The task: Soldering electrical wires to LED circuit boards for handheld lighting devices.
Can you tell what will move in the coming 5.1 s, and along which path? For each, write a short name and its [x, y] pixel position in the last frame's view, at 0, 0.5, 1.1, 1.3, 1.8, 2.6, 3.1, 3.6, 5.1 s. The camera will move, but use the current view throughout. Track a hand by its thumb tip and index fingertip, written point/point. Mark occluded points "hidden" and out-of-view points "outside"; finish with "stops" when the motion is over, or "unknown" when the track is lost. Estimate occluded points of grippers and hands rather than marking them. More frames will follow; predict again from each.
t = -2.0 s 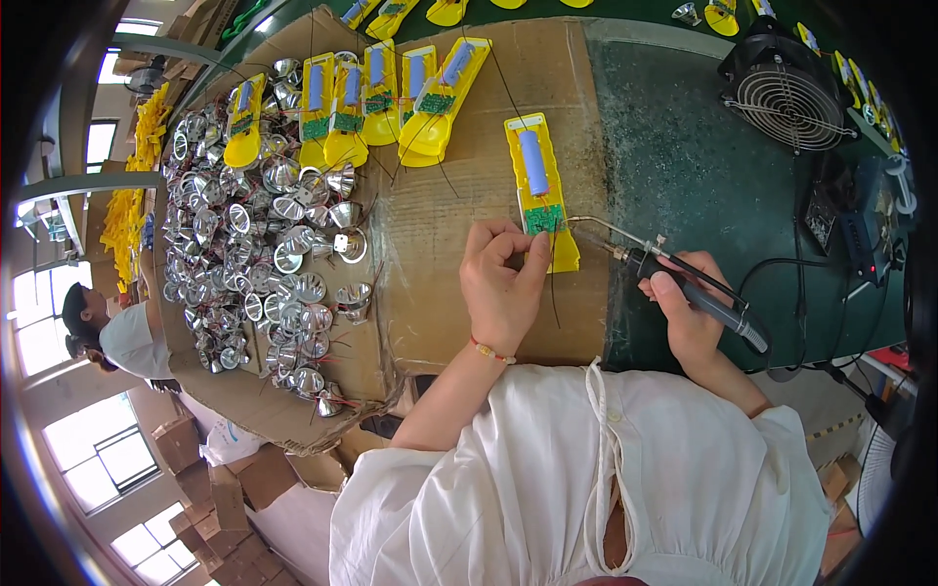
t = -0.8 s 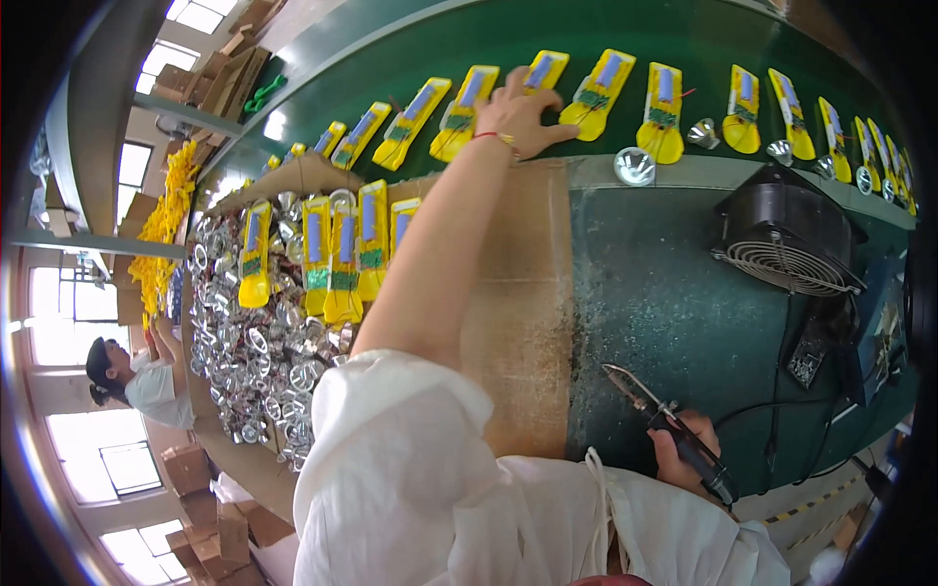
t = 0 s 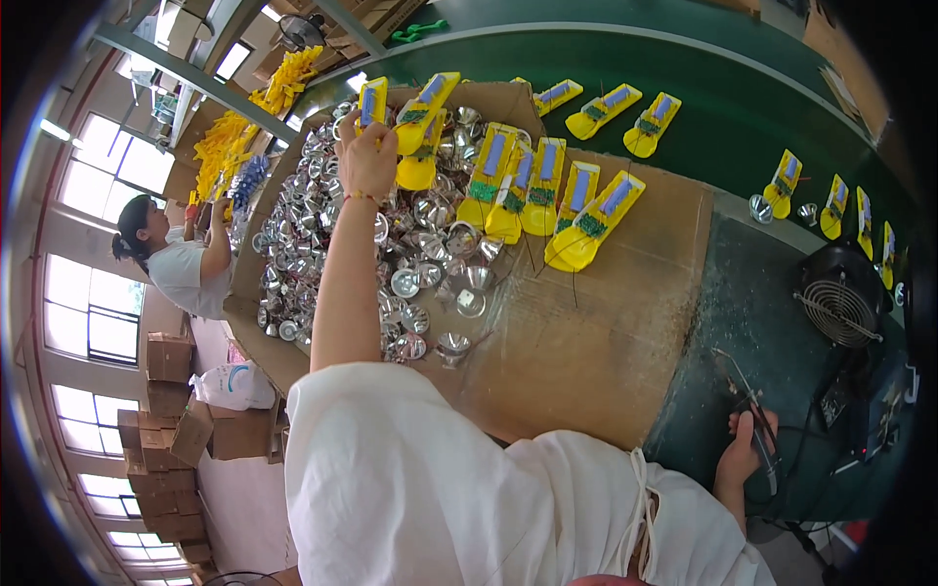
soldering iron with solder feeder: [756, 425] [758, 424] [758, 421] [758, 426] [726, 450] [711, 434] [710, 439] [707, 431] [739, 433]
yellow lamp housing with battery: [372, 110] [374, 157] stops
yellow lamp housing with battery: [425, 110] [540, 170] [784, 215] stops
yellow lamp housing with battery: [651, 123] [651, 123] [651, 123] [651, 123] [651, 123] [651, 123] [651, 123] [651, 123] [699, 134]
left hand: [397, 131]/[393, 133] [498, 190]/[496, 189] [496, 336]/[491, 329] [478, 322]/[478, 322] [621, 358]/[617, 354] [627, 360]/[621, 360] [626, 358]/[618, 359] [626, 356]/[616, 359] [724, 185]/[703, 168]
right hand: [746, 413]/[750, 406] [749, 407]/[751, 399] [749, 407]/[752, 398] [750, 405]/[752, 396] [707, 431]/[718, 423] [688, 415]/[699, 408] [690, 418]/[701, 410] [683, 409]/[692, 402] [721, 412]/[731, 406]

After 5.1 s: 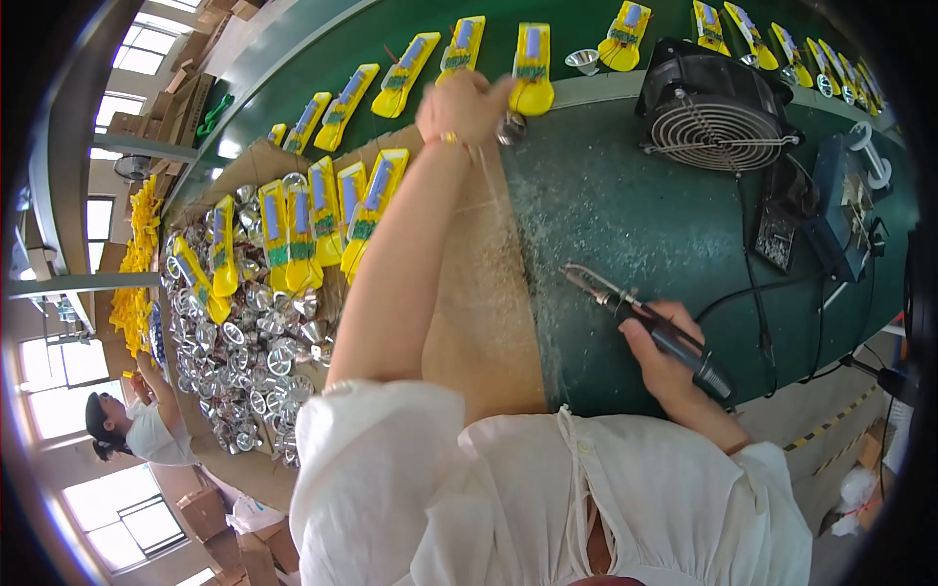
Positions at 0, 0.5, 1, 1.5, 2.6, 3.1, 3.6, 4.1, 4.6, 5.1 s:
soldering iron with solder feeder: [663, 334] [671, 331] [673, 316] [608, 380] [610, 366] [613, 368] [608, 373] [627, 363] [662, 324] [668, 325]
yellow lamp housing with battery: [460, 51] [476, 154] [484, 287] stops
yellow lamp housing with battery: [406, 73] [406, 73] [406, 73] [406, 73] [406, 73] [406, 73] [406, 73] [406, 73] [406, 73] [485, 115]
silver LED reflector cup: [363, 365] [363, 365] [362, 363] [436, 369] [439, 366] hidden hidden hidden [510, 96] [510, 96]
left hand: [496, 86]/[468, 85] [486, 210]/[449, 168] [379, 347]/[358, 336] [462, 346]/[461, 347] [469, 336]/[466, 340] [463, 336]/[459, 334] [477, 339]/[474, 339] [470, 337]/[466, 335] [500, 93]/[489, 94] [489, 163]/[464, 115]
right hand: [625, 323]/[636, 310] [640, 323]/[649, 309] [649, 302]/[653, 288] [572, 371]/[583, 354] [566, 355]/[576, 339] [572, 361]/[582, 344] [564, 365]/[573, 350] [586, 346]/[595, 330] [630, 312]/[641, 301] [637, 316]/[648, 304]

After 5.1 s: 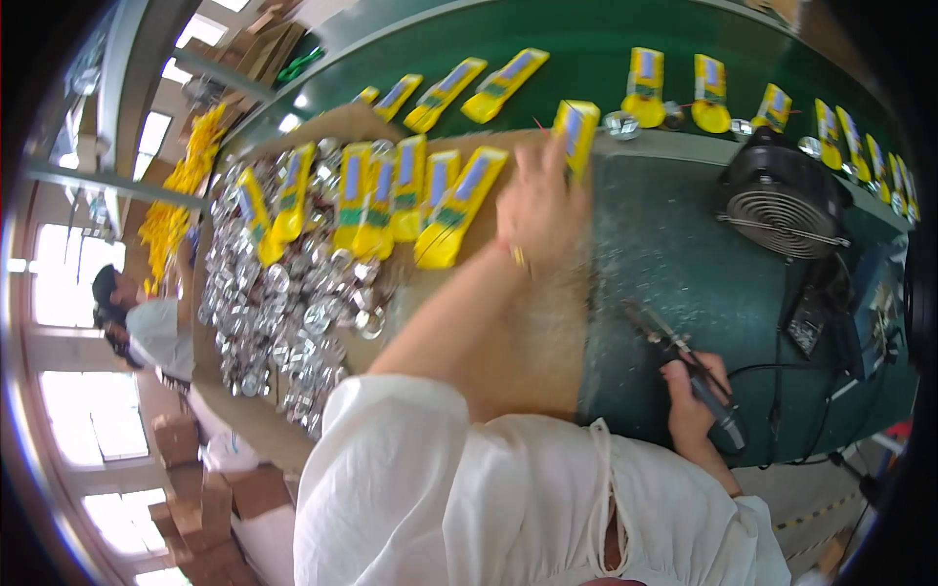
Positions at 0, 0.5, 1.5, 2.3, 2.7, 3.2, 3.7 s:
soldering iron with solder feeder: [695, 378] [704, 367] [703, 372] [671, 399] [631, 404] stops
yellow lamp housing with battery: [573, 139] [529, 305] stops
left hand: [573, 187]/[560, 136] [380, 291]/[348, 281] [385, 298]/[376, 279] [491, 337]/[492, 337] [512, 341]/[508, 342] stops
right hand: [670, 363]/[682, 355] [685, 349]/[689, 339] [680, 348]/[686, 340] [642, 380]/[649, 366] [596, 387]/[608, 376] stops

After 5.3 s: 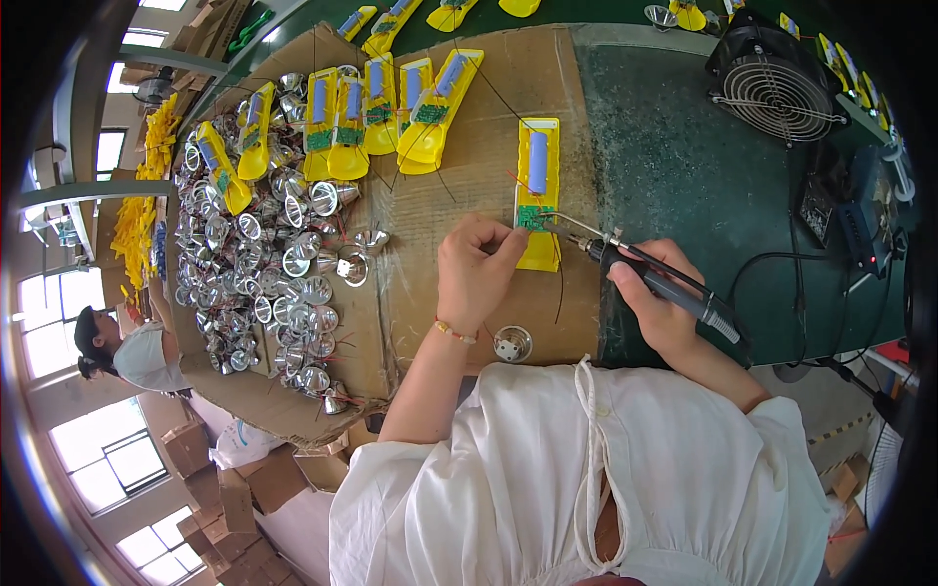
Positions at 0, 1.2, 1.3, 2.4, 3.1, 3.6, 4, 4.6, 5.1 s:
soldering iron with solder feeder: [663, 286] [714, 269] [716, 270] [736, 264] [670, 285] [674, 285] [689, 289] stops
yellow lamp housing with battery: [519, 6] outside outside [547, 181] [547, 181] [547, 181] [547, 181] [536, 179] [547, 181]
silver LED reflector cup: [511, 344] hidden hidden [534, 318] [527, 293] [522, 274] [520, 277] [520, 270] [520, 264]
left hand: [520, 233]/[511, 238] [550, 7]/outside [553, 16]/outside [506, 288]/[505, 282] [527, 232]/[525, 228] [536, 226]/[532, 226] [533, 225]/[528, 224] [519, 239]/[507, 235] [517, 216]/[514, 213]
right hand: [617, 265]/[629, 254] [682, 250]/[692, 244] [684, 251]/[694, 245] [709, 238]/[710, 229] [627, 272]/[641, 255] [634, 268]/[646, 255] [651, 268]/[662, 255] stops

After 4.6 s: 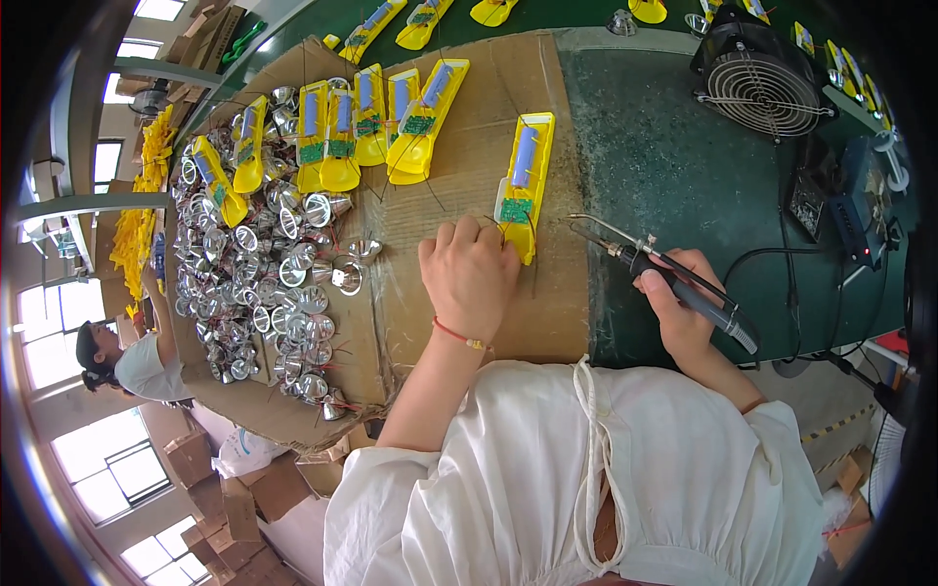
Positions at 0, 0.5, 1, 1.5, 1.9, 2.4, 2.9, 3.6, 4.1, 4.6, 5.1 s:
soldering iron with solder feeder: [684, 290] [678, 289] [656, 266] [671, 268] [696, 280] [715, 281] [706, 287] [713, 267] [719, 262] [711, 277] [667, 300]
yellow lamp housing with battery: [523, 186] [533, 188] [533, 188] [533, 188] [533, 188] [530, 175] outside stops
yellow lamp housing with battery: [494, 10] [494, 10] [494, 10] [494, 10] [494, 10] [494, 10] [494, 10] [517, 182] [524, 197] stops
silver LED reflector cup: [498, 272] [504, 266] [484, 278] [480, 278] [497, 282] [573, 104] [601, 34] [587, 19] stops
left hand: [509, 246]/[497, 242] [506, 223]/[503, 219] [520, 231]/[515, 234] [521, 231]/[514, 237] [511, 227]/[502, 233] [536, 220]/[493, 241] [612, 2]/[569, 3] [536, 216]/[492, 166] [361, 229]/[349, 246] [365, 243]/[366, 237] [508, 252]/[504, 250]
right hand: [643, 272]/[655, 258] [638, 271]/[649, 258] [609, 248]/[618, 239] [627, 245]/[632, 238] [660, 258]/[665, 248] [685, 259]/[689, 249] [670, 267]/[681, 257] [694, 252]/[697, 243] [698, 244]/[700, 235] [687, 257]/[690, 248] [625, 286]/[639, 270]

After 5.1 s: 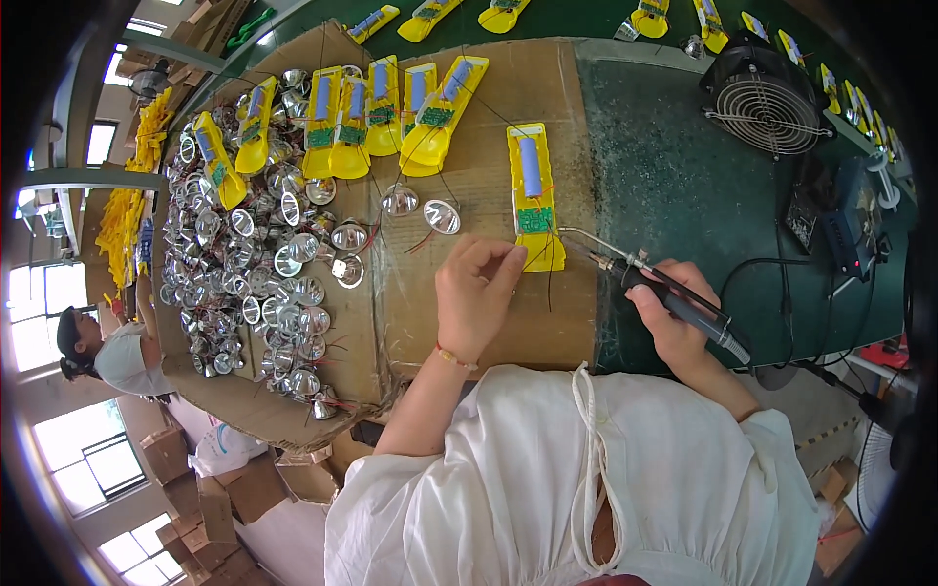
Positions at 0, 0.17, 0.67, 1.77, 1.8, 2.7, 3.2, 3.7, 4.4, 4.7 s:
soldering iron with solder feeder: [674, 302] [668, 293] [669, 290] [687, 290] [687, 290] [667, 279] [666, 279] [715, 278] [710, 279] [715, 270]
yellow lamp housing with battery: [533, 196] [533, 196] [533, 196] [533, 196] [533, 196] [533, 196] [533, 196] [532, 197] [635, 16] [635, 16]
yellow lamp housing with battery: [503, 13] [503, 13] [503, 13] [503, 13] [503, 13] [503, 13] [503, 13] [503, 13] outside [591, 119]
silver LED reflector cup: hidden hidden hidden hidden hidden hidden hidden [510, 302] [596, 44] [596, 44]
left hand: [516, 251]/[512, 249] [527, 253]/[522, 250] [533, 252]/[529, 247] [541, 253]/[533, 250] [537, 252]/[531, 249] [522, 236]/[513, 244] [524, 237]/[514, 245] [522, 241]/[510, 250] [569, 17]/outside [562, 196]/[531, 138]
right hand: [635, 287]/[648, 272] [630, 279]/[639, 264] [625, 270]/[634, 258] [649, 267]/[656, 255] [649, 268]/[655, 256] [621, 261]/[629, 251] [625, 262]/[631, 251] [687, 257]/[692, 249] [679, 259]/[689, 252] [690, 249]/[696, 243]

